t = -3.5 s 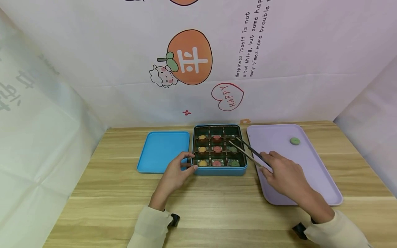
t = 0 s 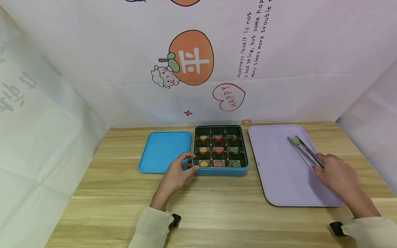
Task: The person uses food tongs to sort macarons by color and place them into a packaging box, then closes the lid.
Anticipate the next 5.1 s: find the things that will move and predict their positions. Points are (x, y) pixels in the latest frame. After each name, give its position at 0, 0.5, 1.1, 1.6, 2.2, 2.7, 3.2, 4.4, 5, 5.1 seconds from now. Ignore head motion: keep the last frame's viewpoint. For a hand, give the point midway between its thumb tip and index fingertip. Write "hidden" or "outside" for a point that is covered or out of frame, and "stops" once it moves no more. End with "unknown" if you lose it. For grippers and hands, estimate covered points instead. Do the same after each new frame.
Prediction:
metal food tongs: (318, 163) (316, 162) (294, 155) (265, 152) (257, 151) (257, 151) (257, 152) (307, 156) (342, 164) (344, 166)
green macaron: (295, 141) (291, 139) (267, 132) (240, 131) (234, 132) (232, 137) stops
right hand: (321, 162) (317, 161) (293, 155) (266, 150) (258, 148) (258, 149) (259, 149) (310, 157) (344, 166) (347, 167)

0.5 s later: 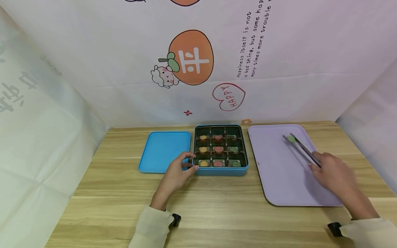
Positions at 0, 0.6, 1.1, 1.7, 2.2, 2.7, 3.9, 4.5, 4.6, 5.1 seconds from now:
metal food tongs: (316, 162) (294, 154) (265, 152) (256, 151) (257, 151) (257, 152) (307, 155) (342, 164) (344, 166) (348, 169)
green macaron: (291, 138) (267, 132) (240, 130) (233, 131) (232, 137) stops
right hand: (316, 161) (293, 155) (266, 150) (258, 148) (258, 149) (258, 149) (310, 156) (344, 166) (347, 167) (353, 166)

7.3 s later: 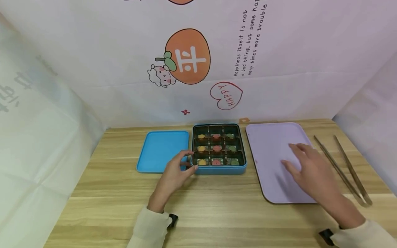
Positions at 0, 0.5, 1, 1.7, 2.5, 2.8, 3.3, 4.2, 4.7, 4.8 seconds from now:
blue square box lid: (163, 151) (163, 151) (163, 151) (164, 151) (163, 151) (162, 152) (161, 154) (157, 159) stops
left hand: (200, 160) (187, 166) (164, 171) (155, 170) (155, 171) (154, 172) (151, 177) (137, 163) (133, 162) (133, 163)
right hand: (290, 155) (237, 167) (194, 184) (176, 172) (182, 169) (182, 172) (179, 171) (176, 173) (180, 178) (180, 179)

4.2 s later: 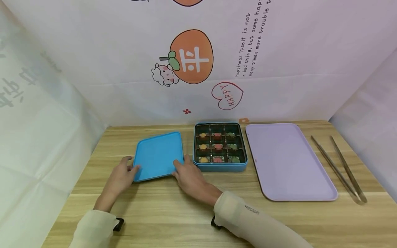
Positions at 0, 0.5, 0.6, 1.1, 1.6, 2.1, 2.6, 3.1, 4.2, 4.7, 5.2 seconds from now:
blue square box lid: (159, 156) (158, 157) (158, 158) (155, 161) (157, 164) (164, 165) (172, 155) (193, 144) (220, 140) stops
left hand: (139, 161) (135, 160) (135, 160) (133, 163) (133, 167) (137, 166) (143, 159) (162, 153) (199, 153) (203, 156) (204, 155)
right hand: (177, 171) (182, 175) (182, 176) (184, 168) (187, 156) (197, 157) (210, 150) (229, 143) (248, 149) (246, 151) (245, 151)

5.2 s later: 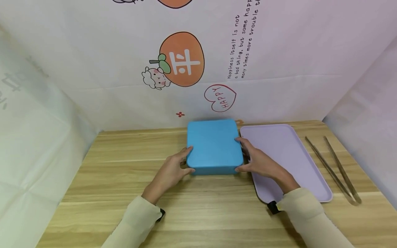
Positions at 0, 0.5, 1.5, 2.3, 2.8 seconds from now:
left hand: (198, 159) (199, 159) (201, 160) (202, 147) (216, 135)
right hand: (239, 153) (238, 154) (237, 157) (233, 142) (217, 136)

